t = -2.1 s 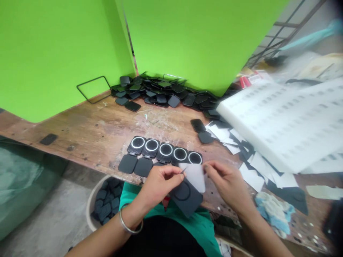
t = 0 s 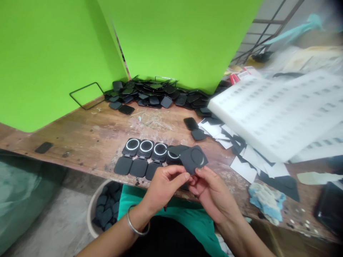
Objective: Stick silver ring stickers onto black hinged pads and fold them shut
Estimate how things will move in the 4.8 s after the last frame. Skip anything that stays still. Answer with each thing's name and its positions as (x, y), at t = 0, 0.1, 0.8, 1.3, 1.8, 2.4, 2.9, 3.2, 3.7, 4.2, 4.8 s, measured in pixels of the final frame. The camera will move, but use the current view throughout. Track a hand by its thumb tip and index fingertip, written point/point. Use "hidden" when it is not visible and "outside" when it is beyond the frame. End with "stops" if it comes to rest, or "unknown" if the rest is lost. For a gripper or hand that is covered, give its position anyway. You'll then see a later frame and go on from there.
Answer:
black sticker sheet with white backing: (185, 156) (186, 156) (185, 160) (182, 165) (188, 170) (210, 175) (196, 166) (192, 165) (226, 174) (225, 169) (215, 172)
black square sticker with embossed ring: (196, 158) (195, 159) (194, 161) (191, 168) (205, 169) (233, 168) (171, 203) (229, 186) (274, 177) (242, 177) (174, 167)
left hand: (192, 174)/(192, 182) (193, 175)/(192, 184) (193, 176)/(191, 185) (190, 178)/(188, 187) (193, 185)/(190, 191) (201, 190)/(200, 193) (191, 180)/(188, 184) (190, 181)/(188, 186) (220, 195)/(222, 196) (233, 197)/(225, 186) (166, 175)/(166, 163)
right hand: (194, 168)/(197, 174) (194, 169)/(197, 175) (192, 172)/(197, 179) (195, 191)/(204, 204) (212, 170)/(209, 177) (257, 172)/(254, 165) (197, 224)/(182, 219) (236, 180)/(229, 177) (281, 186)/(277, 180) (252, 197)/(248, 188) (183, 167)/(184, 172)

